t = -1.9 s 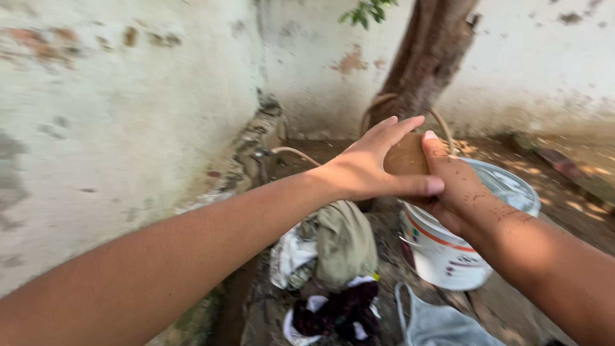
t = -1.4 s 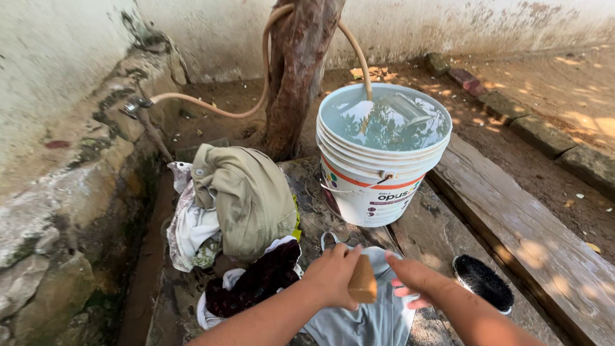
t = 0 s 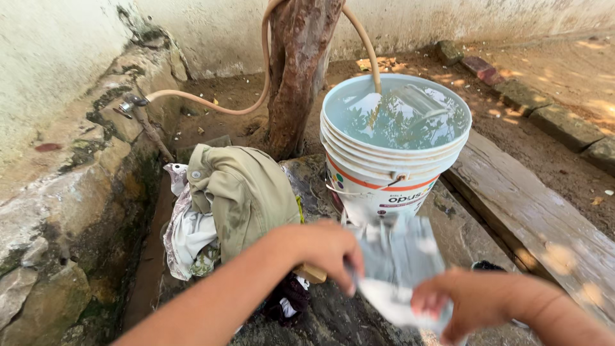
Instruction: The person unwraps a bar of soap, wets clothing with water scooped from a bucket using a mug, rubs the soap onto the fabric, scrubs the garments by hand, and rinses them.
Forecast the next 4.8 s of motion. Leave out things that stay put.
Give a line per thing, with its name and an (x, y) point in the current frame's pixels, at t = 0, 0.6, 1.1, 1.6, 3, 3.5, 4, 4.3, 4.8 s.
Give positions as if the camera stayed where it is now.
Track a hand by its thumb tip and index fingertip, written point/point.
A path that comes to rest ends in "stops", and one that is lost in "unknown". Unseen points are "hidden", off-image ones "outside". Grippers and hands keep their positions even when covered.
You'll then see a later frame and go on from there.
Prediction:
brown bar of soap: (311, 273) (311, 273) (311, 273) (311, 273) (311, 273) (311, 273) (311, 273) (311, 273) (354, 304)
grey-blue camisole: (399, 269) (382, 235) (382, 235) (370, 257) (373, 318) (380, 298) (382, 294) (386, 301) (378, 319)
translucent plastic mug: (419, 104) (419, 104) (438, 106) (416, 93) (362, 243) (345, 213) (313, 201) stops
left hand: (346, 299)/(356, 284) (412, 138)/(403, 108) (424, 120)/(440, 87) (399, 83)/(391, 77) (335, 238)/(356, 201) (319, 214)/(327, 181) (293, 207)/(291, 191) (294, 218)/(286, 208) (320, 259)/(323, 244)
right hand: (445, 336)/(417, 316) (419, 134)/(428, 127) (432, 124)/(430, 126) (375, 262)/(390, 234) outside/(362, 329) (354, 328)/(362, 298) (363, 332)/(362, 313) (362, 343)/(365, 317) outside/(362, 318)

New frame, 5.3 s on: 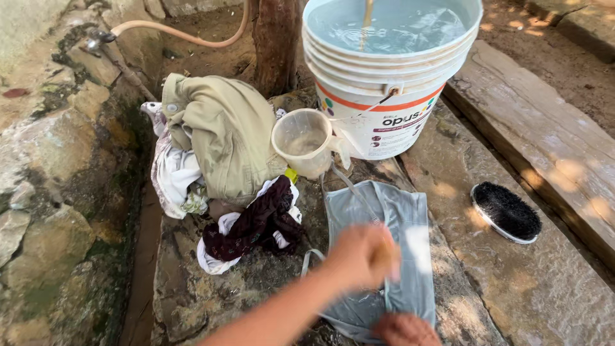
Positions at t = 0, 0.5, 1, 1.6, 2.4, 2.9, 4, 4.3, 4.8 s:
brown bar of soap: (383, 258) (366, 300) (356, 289) (362, 331) (413, 314) hidden (382, 297) (340, 219) outside
grey-blue camisole: (384, 252) (371, 254) (379, 266) (370, 272) (364, 264) (378, 286) (395, 304) (378, 301) (364, 292)
left hand: (391, 269)/(387, 251) (373, 320)/(381, 290) (362, 324)/(367, 295) (366, 326)/(363, 295) (423, 321)/(415, 297) (429, 286)/(436, 259) (389, 328)/(391, 289) (362, 237)/(345, 208) outside
right hand: outside/(381, 296) outside/(376, 341) outside outside outside outside outside outside (340, 257)/(354, 224)

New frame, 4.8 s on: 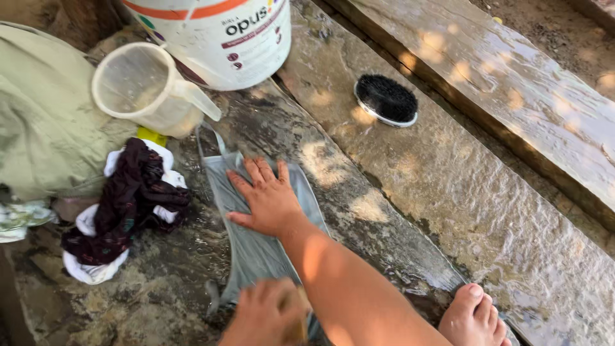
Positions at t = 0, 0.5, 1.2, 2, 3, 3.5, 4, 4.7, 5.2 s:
brown bar of soap: (296, 315) (240, 258) (215, 191) (156, 171) (274, 160) (317, 155) (320, 180) (271, 278) (115, 210)
grey-blue camisole: (261, 235) (302, 264) (302, 259) (237, 129) (307, 227) (311, 225) (313, 240) (285, 202) (278, 226)
left hand: (301, 330)/(308, 307) (252, 258)/(256, 221) (222, 200)/(229, 157) (153, 181)/(173, 137) (293, 178)/(274, 151) (337, 187)/(331, 154) (337, 193)/(334, 168) (285, 308)/(281, 267) (129, 229)/(108, 188)
right hand: (226, 210)/(231, 170) (276, 228)/(280, 218) (310, 224)/(325, 222) (219, 151)/(226, 140) (312, 316)/(311, 314) (315, 322)/(309, 326) (309, 327)/(312, 345) (270, 215)/(270, 182) (266, 242)/(262, 201)

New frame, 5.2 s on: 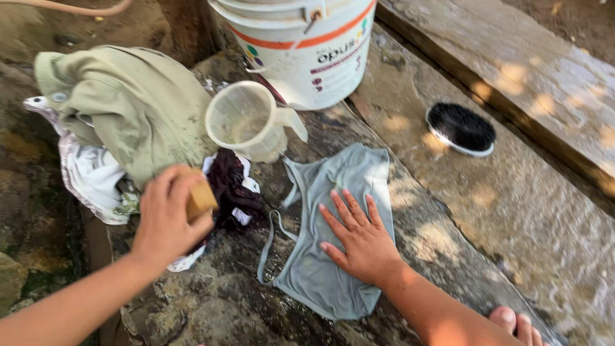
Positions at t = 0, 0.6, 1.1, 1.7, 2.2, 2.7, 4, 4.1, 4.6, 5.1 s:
brown bar of soap: (199, 199) (181, 197) stops
grey-blue camisole: (338, 231) (349, 245) (352, 198) (339, 200) (347, 206) (343, 221) (342, 196) (337, 193) (380, 188) (344, 168)
left hand: (209, 217)/(197, 180) (323, 144)/(326, 149) (332, 181)/(343, 200) (329, 189)/(330, 184) (346, 204)/(337, 201) (342, 203)/(339, 201) (321, 178)/(319, 171) (336, 190)/(329, 173) (387, 198)/(386, 178) (322, 127)/(332, 140)
right hand: (325, 245)/(325, 205) (339, 148)/(335, 161) (364, 181)/(354, 202) (339, 193)/(337, 206) (347, 204)/(349, 192) (360, 218)/(344, 203) (343, 184)/(342, 177) (339, 190)/(344, 177) (378, 159)/(346, 159) (347, 169)/(352, 156)

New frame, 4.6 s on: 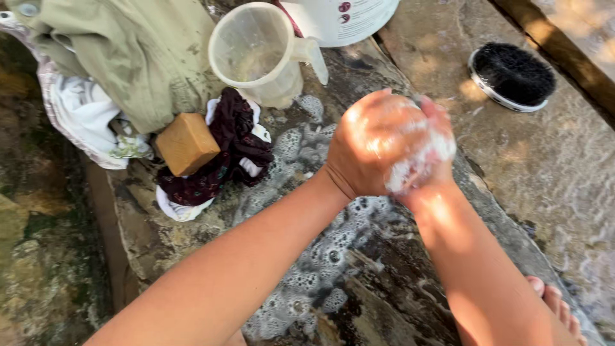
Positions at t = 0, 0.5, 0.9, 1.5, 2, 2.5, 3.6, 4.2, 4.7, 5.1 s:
grey-blue camisole: (413, 144) (370, 118) (382, 143) (354, 156) (360, 147) outside (331, 206) stops
translucent plastic mug: (258, 54) (258, 54) (258, 54) (258, 54) (258, 54) (258, 54) (258, 54) (302, 63) (262, 57) (252, 47)
black-bristled white scrub brush: (512, 76) (512, 76) (512, 76) (512, 76) (512, 76) (512, 76) (518, 55) (381, 162) (371, 169) (350, 189)
left hand: (429, 159)/(434, 133) (349, 60)/(360, 80) (373, 153)/(370, 128) (351, 161)/(359, 115) (332, 143)/(327, 98) outside (302, 85)/(313, 99) (273, 98)/(250, 33) (258, 71)/(252, 57) (365, 153)/(372, 118)
right hand: (420, 108)/(377, 105) (374, 119)/(382, 102) (391, 155)/(380, 113) (391, 145)/(396, 140) (388, 135)/(389, 128) outside (483, 100)/(549, 31) (414, 135)/(379, 130) (399, 139)/(365, 135) (375, 168)/(367, 163)

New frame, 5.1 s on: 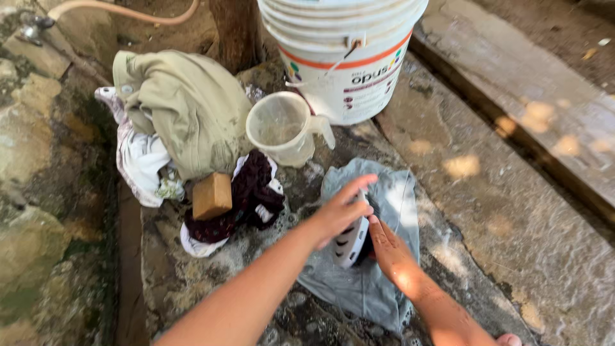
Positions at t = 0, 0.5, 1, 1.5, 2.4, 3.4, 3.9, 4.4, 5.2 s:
grey-blue camisole: (370, 250) (377, 240) (386, 261) (386, 280) (393, 287) (384, 247) (383, 282) (387, 278) (367, 163)
black-bristled white scrub brush: (354, 235) (344, 207) (394, 268) (404, 211) (388, 211) (376, 330) (402, 206) (366, 226) (306, 191)
left hand: (366, 210)/(372, 184) (351, 201)/(338, 175) (434, 252)/(437, 229) (403, 217)/(419, 199) (409, 208)/(416, 188) outside (408, 234)/(408, 223) (385, 231)/(368, 178) (303, 215)/(314, 178)
right hand: (374, 223)/(368, 220) (406, 317)/(386, 301) outside outside outside outside outside (413, 219)/(416, 204) (398, 210)/(389, 200)

